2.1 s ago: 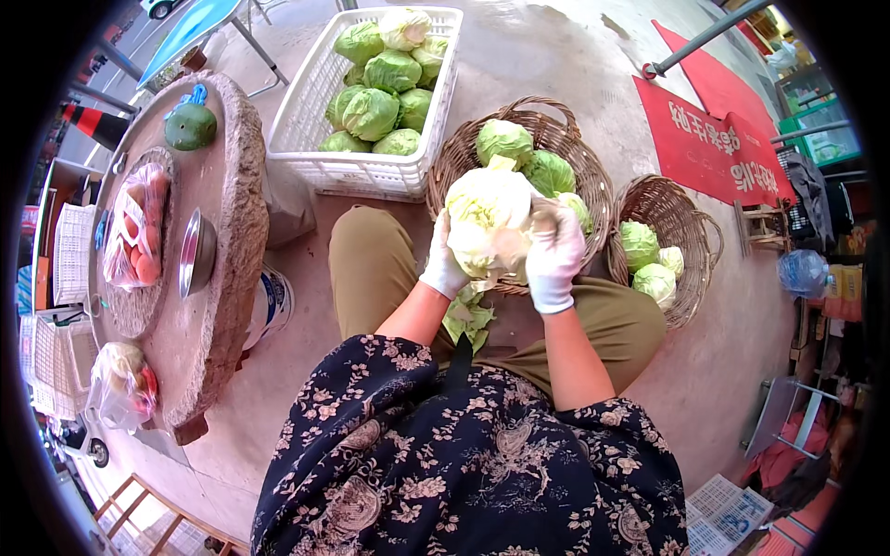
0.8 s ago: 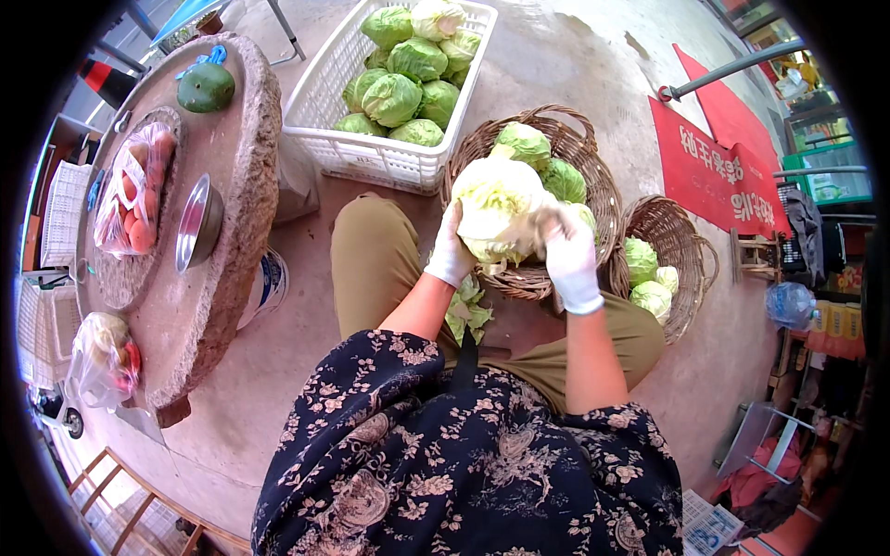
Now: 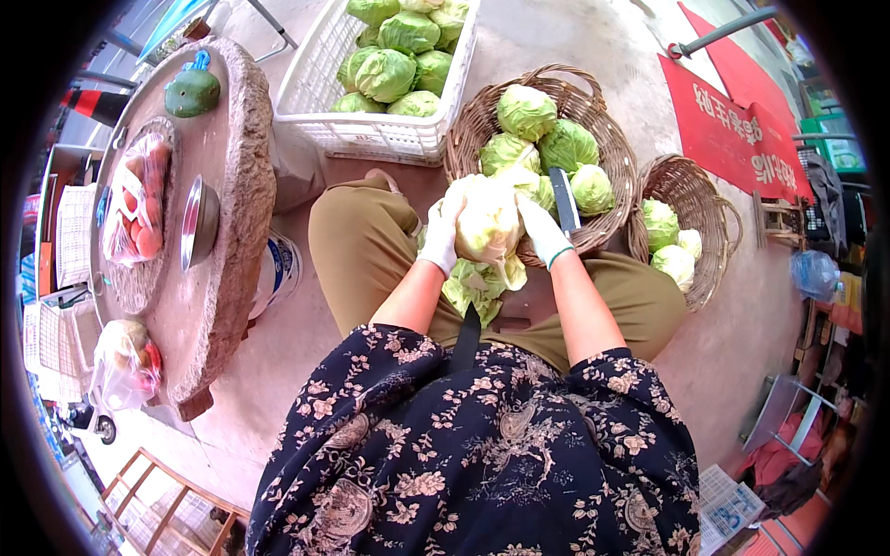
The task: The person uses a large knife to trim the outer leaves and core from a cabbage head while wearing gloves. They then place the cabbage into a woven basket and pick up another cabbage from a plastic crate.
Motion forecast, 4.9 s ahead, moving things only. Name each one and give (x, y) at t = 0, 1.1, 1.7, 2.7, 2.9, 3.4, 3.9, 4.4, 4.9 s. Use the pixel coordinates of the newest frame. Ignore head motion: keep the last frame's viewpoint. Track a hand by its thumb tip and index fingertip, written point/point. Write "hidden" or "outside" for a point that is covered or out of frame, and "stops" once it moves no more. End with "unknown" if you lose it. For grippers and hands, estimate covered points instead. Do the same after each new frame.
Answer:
pale white-green cabbage: (484, 218) (480, 213) (491, 213) (482, 214) (481, 213) (577, 170) (668, 197) (668, 185) (682, 196)
left hand: (461, 197)/(460, 195) (459, 198)/(449, 201) (460, 189)/(472, 192) (451, 191)/(469, 188) (451, 192)/(468, 189) (551, 154)/(541, 138) (663, 169)/(650, 167) (632, 156)/(624, 164) (511, 180)/(508, 184)
right hand: (515, 193)/(506, 197) (486, 209)/(488, 193) (506, 283)/(512, 270) (520, 257)/(519, 278) (532, 221)/(518, 236) (607, 176)/(598, 177) (687, 203)/(675, 207) (670, 207)/(669, 218) (570, 242)/(567, 234)

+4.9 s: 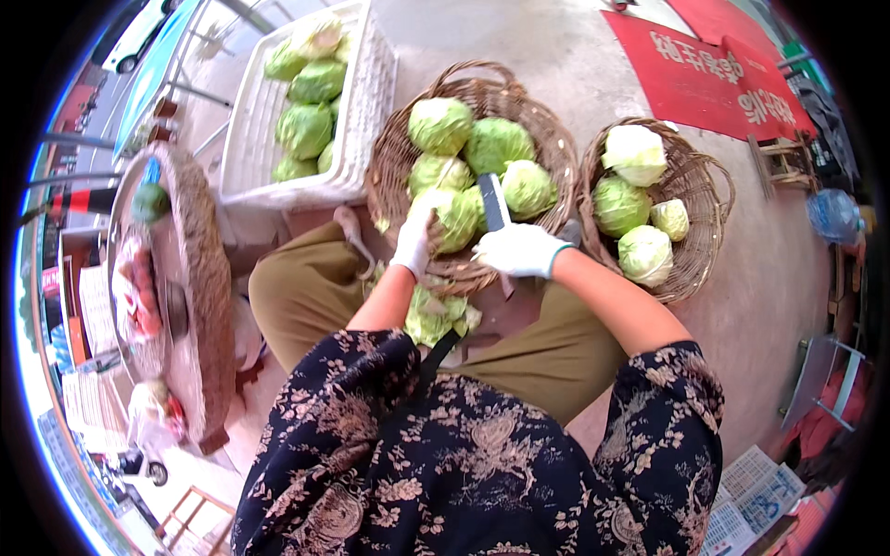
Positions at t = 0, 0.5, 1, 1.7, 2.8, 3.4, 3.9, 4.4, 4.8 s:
large knife with wooden handle: (495, 215) (494, 220) (487, 180) (465, 162) (459, 196) (432, 230) (420, 216) hidden hidden
large light green cabbage: (452, 220) (445, 223) (452, 229) (393, 192) (402, 260) (382, 252) stops
left hand: (427, 207)/(434, 209) (408, 202)/(415, 209) (426, 206)/(434, 222) (340, 178)/(378, 165) (377, 249)/(368, 236) (367, 246)/(354, 234) (385, 260)/(355, 243) (387, 250)/(362, 230) (390, 255)/(361, 235)
right hand: (481, 265)/(486, 254) (488, 251)/(513, 244) (481, 215)/(491, 224) (450, 192)/(446, 190) (441, 226)/(451, 230) (420, 248)/(434, 247) (432, 267)/(443, 265) (448, 297)/(460, 291) (431, 267)/(438, 264)

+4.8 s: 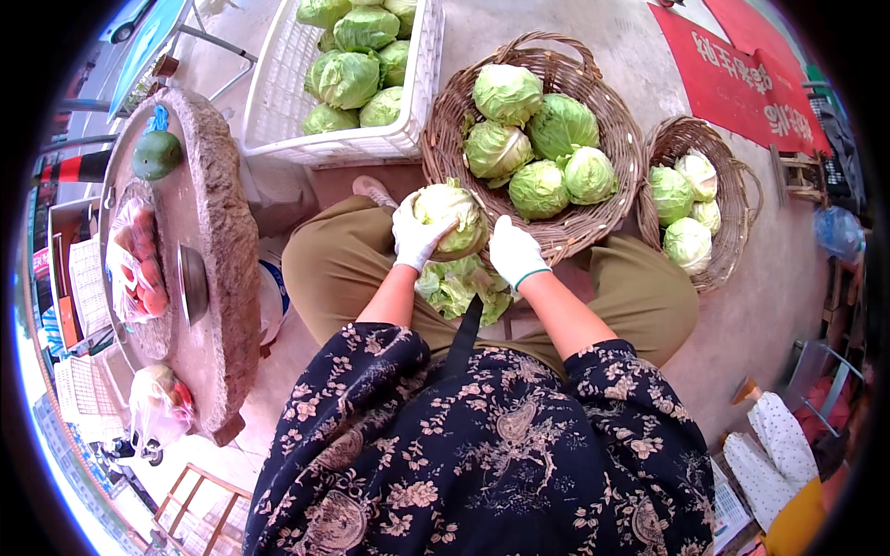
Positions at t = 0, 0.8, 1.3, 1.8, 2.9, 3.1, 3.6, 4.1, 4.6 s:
large light green cabbage: (448, 221) (442, 218) (451, 168) (502, 195) (544, 200) (505, 243) (488, 243) (446, 249) (460, 259)
left hand: (449, 221)/(415, 197) (446, 215)/(415, 192) (389, 190)/(372, 179) (453, 168)/(446, 162) (465, 190)/(480, 150) (417, 209)/(472, 188) (409, 225)/(463, 202) (378, 234)/(419, 197) (378, 244)/(437, 209)
right hand: (503, 238)/(506, 234) (498, 245)/(504, 240) (553, 211)/(566, 210) (524, 183)/(549, 193) (635, 210)/(587, 154) (596, 218)/(556, 178) (549, 177)/(532, 170) (500, 171)/(492, 173) (517, 177)/(512, 172)

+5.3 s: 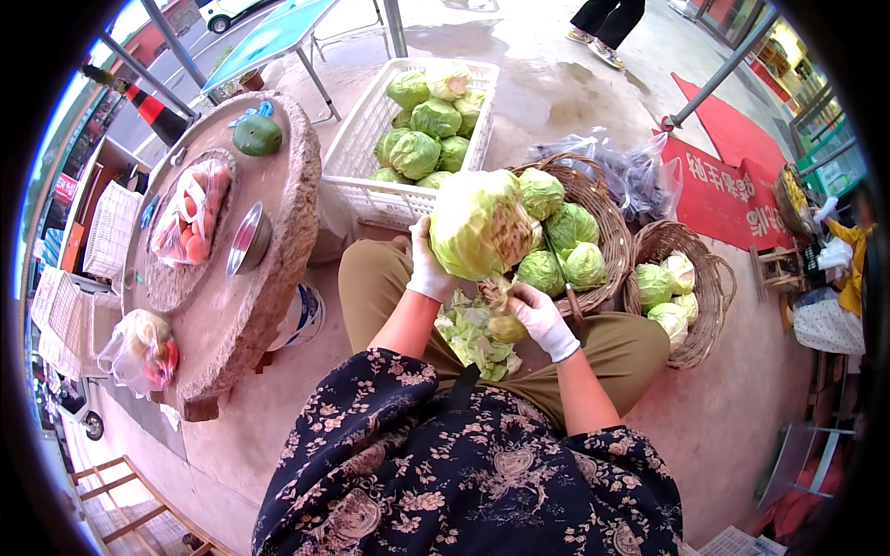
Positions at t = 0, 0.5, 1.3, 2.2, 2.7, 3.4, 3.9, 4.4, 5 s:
large light green cabbage: (480, 225) (479, 230) (459, 244) (463, 263) (431, 211) (461, 243) (441, 226) (496, 260) (470, 253)
left hand: (422, 215)/(461, 203) (428, 233)/(442, 202) (416, 255)/(430, 232) (413, 257)/(433, 242) (378, 220)/(412, 200) (415, 223)/(451, 214) (387, 220)/(423, 199) (446, 223)/(461, 220) (426, 232)/(460, 227)
right hand: (509, 300)/(503, 297) (548, 247)/(526, 234) (492, 225)/(501, 228) (527, 231)/(532, 259) (477, 336)/(489, 333) (507, 250)/(502, 241) (484, 322)/(478, 313) (534, 267)/(506, 257) (523, 235)/(518, 232)

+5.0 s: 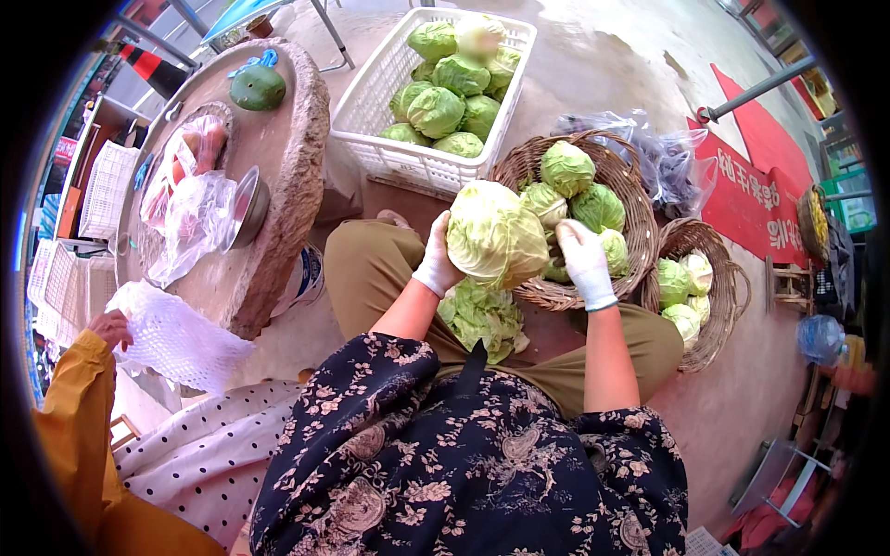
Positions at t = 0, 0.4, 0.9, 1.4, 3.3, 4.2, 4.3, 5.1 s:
large light green cabbage: (495, 236) (489, 241) (486, 227) (474, 221) (500, 237) (501, 252) (501, 252) (488, 249)
left hand: (449, 209)/(486, 204) (443, 208)/(487, 203) (431, 204)/(473, 194) (421, 208)/(468, 196) (433, 205)/(469, 198) (462, 241)/(463, 228) (467, 246)/(461, 233) (464, 234)/(468, 237)
right hand: (558, 225)/(551, 219) (542, 220)/(539, 215) (524, 271)/(543, 252) (564, 248)/(565, 247) (560, 264)/(546, 216) (535, 255)/(539, 241) (532, 256)/(536, 246) (505, 291)/(508, 277)

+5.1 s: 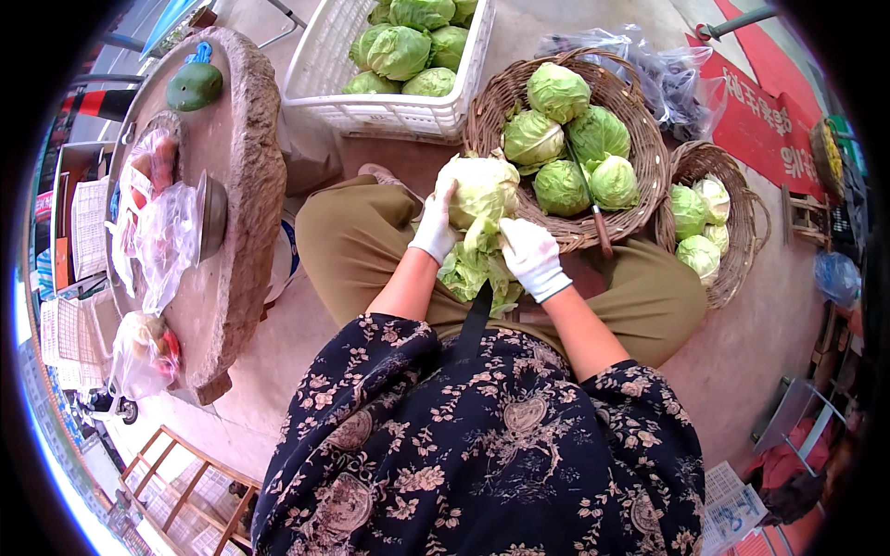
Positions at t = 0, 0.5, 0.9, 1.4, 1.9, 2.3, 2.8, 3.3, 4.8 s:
large light green cabbage: (478, 193) (483, 197) (497, 204) (513, 203) (557, 172) (519, 206) (498, 208) (499, 220) (508, 238)
left hand: (449, 182)/(456, 183) (466, 196)/(448, 195) (494, 224)/(453, 202) (506, 233)/(490, 204) (463, 178)/(480, 166) (444, 191)/(503, 177) (424, 206)/(475, 181) (429, 193)/(478, 179) (452, 188)/(501, 181)
right hand: (501, 242)/(502, 225) (507, 223)/(527, 206) (523, 233)/(536, 224) (532, 192)/(564, 192) (620, 191)/(589, 160) (593, 217)/(586, 160) (594, 208)/(594, 211) (565, 220)/(580, 183) (563, 238)/(569, 205)

